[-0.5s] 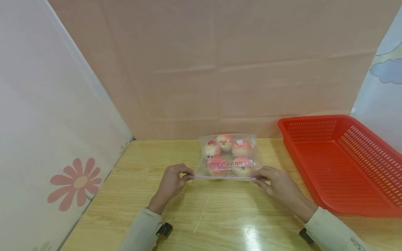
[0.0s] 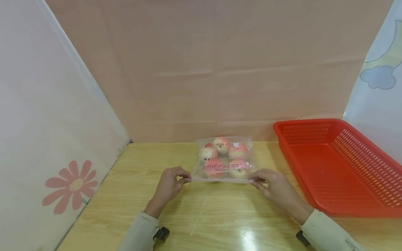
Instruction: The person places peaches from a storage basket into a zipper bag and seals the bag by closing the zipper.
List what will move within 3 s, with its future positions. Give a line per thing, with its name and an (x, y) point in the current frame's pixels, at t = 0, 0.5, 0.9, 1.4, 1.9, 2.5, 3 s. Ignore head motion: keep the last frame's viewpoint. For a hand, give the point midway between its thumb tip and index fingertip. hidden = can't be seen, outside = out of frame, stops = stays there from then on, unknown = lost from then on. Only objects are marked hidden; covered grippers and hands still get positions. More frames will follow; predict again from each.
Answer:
right hand: (255, 185) (256, 185) (258, 185) (261, 185) (262, 185) (265, 185) (268, 185)

